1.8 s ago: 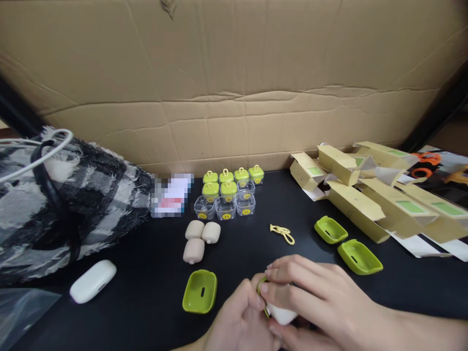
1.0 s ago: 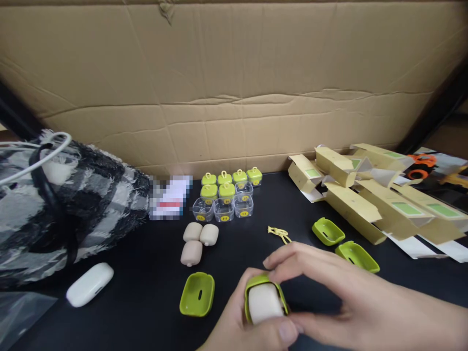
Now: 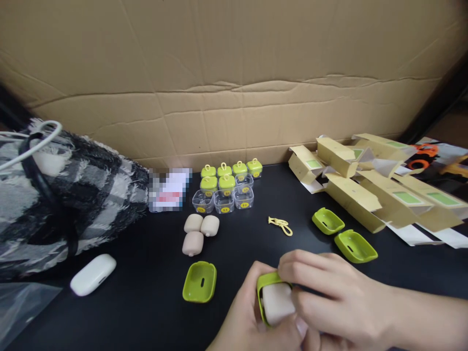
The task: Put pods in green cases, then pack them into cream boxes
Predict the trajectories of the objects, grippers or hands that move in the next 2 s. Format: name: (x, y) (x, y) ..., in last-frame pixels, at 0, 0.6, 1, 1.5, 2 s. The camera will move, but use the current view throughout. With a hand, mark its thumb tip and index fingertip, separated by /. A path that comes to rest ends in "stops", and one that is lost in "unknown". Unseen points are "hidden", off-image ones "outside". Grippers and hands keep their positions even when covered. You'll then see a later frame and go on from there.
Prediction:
pale pink pod: (278, 302) (286, 303) (291, 302) (296, 318) (297, 304)
left hand: (318, 319)/(285, 292) (278, 308)/(284, 285) (287, 307)/(290, 288) (306, 334)/(289, 296) (298, 307)/(291, 287)
right hand: (294, 312)/(299, 325) (277, 328)/(261, 297) (284, 319)/(277, 314) (294, 320)/(294, 328) (294, 312)/(285, 310)

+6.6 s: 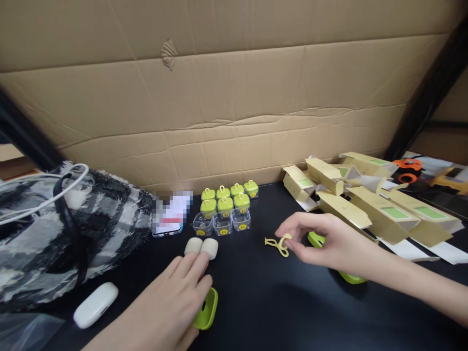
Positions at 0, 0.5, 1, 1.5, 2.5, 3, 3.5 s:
green case: (207, 309) (244, 261) (261, 271) (266, 277) (261, 280) (255, 289) (253, 281)
yellow plastic loop: (284, 242) (277, 261) (269, 271) (271, 278) hidden hidden hidden
left hand: (192, 320)/(216, 286) (260, 282)/(246, 248) (263, 276)/(267, 259) (268, 281)/(272, 257) (269, 290)/(264, 261) (265, 280)/(261, 276) (263, 271)/(261, 272)
right hand: (287, 244)/(279, 243) (274, 263)/(274, 260) (277, 273)/(269, 273) (274, 277)/(267, 276) (270, 278)/(267, 273) outside outside

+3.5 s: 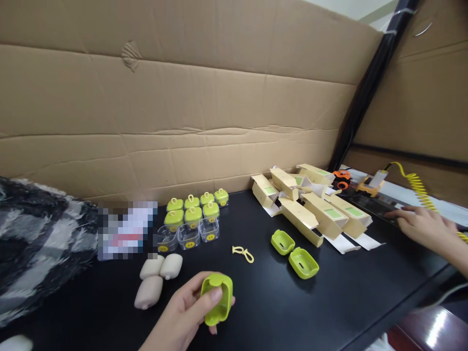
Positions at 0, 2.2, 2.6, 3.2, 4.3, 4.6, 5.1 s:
green case: (217, 297) hidden (217, 296) (220, 329) (211, 306) (210, 323) (209, 322)
white pod: (171, 266) (171, 266) (171, 266) (171, 266) (216, 313) (216, 314) (216, 325)
right hand: (390, 211)/(391, 205) (396, 221)/(398, 212) (400, 215)/(400, 209) (230, 253)/(220, 249) (229, 325)/(208, 304) (227, 325)/(201, 303) outside/(207, 311)

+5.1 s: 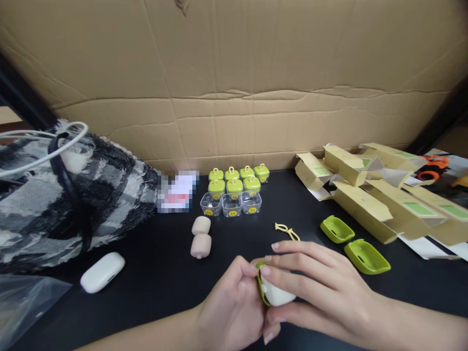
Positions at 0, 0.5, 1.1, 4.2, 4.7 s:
white pod: (278, 290) (280, 294) (266, 278) hidden hidden
left hand: (265, 270)/(282, 274) (276, 272)/(276, 280) (278, 276)/(276, 267) unknown
right hand: (277, 313)/(264, 274) (279, 300)/(264, 289) (285, 296)/(266, 256) outside (382, 301)/(345, 262)

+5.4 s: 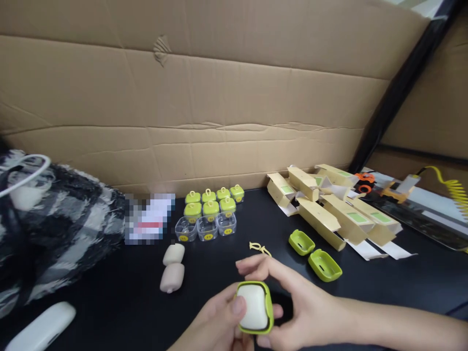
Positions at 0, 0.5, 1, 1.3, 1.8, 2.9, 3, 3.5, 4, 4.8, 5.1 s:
green case: (255, 306) (188, 216) (182, 226) (184, 226) (184, 230) (192, 225) stops
yellow plastic loop: hidden (190, 209) (184, 219) (185, 219) hidden (190, 221) stops
green case: (301, 243) (301, 243) (301, 243) (301, 243) (301, 243) (301, 243) (301, 243) (288, 235) (245, 283) (249, 282) (251, 278)
yellow plastic loop: (256, 247) (256, 247) (256, 247) (256, 247) (256, 247) (253, 232) (270, 221) (272, 234) (273, 252) (265, 285) (273, 269)
left hand: (243, 288)/(261, 289) (239, 286)/(262, 300) (238, 295)/(262, 304) (238, 296)/(262, 304) (240, 298)/(263, 304) (257, 325)/(254, 324) (253, 304)/(253, 300) (263, 281)/(266, 279) (243, 269)/(246, 265) (253, 274)/(266, 267) (244, 275)/(256, 267)
right hand: (262, 349)/(253, 288) (190, 233)/(190, 212) (178, 232)/(182, 221) (181, 230)/(184, 220) (182, 235)/(184, 224) (253, 236)/(256, 235) (268, 223)/(268, 222) (290, 227)/(289, 234) (276, 257)/(266, 251) (268, 287)/(260, 287) (272, 276)/(267, 272)

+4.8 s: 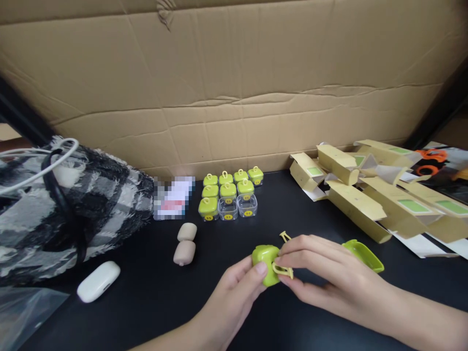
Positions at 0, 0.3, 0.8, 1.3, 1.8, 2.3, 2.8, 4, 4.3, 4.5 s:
green case: (266, 264) (268, 260) (279, 271) (286, 271) (278, 273) (284, 282) (282, 279) (278, 316) (265, 291) (265, 269)
yellow plastic loop: (283, 270) (294, 255) (286, 276) (290, 269) hidden hidden hidden hidden hidden (261, 269)
pale pink pod: (184, 253) (184, 253) (184, 253) (184, 253) (184, 253) (184, 253) (184, 253) (177, 261) (215, 219) (282, 224)
left hand: (270, 259)/(286, 253) (260, 259)/(274, 251) (269, 256)/(284, 259) (272, 257)/(284, 263) (284, 272)/(285, 258) (291, 294)/(284, 273) (290, 284)/(290, 261) (292, 315)/(285, 297) (274, 279)/(273, 273) (267, 264)/(264, 253)
right hand: (287, 273)/(278, 272) (292, 263)/(286, 258) (291, 276)/(283, 272) (294, 268)/(288, 271) (286, 277)/(271, 271) (294, 288)/(280, 295) (281, 276)/(278, 264) (186, 260)/(167, 267) (211, 244)/(204, 219) (274, 247)/(272, 215)

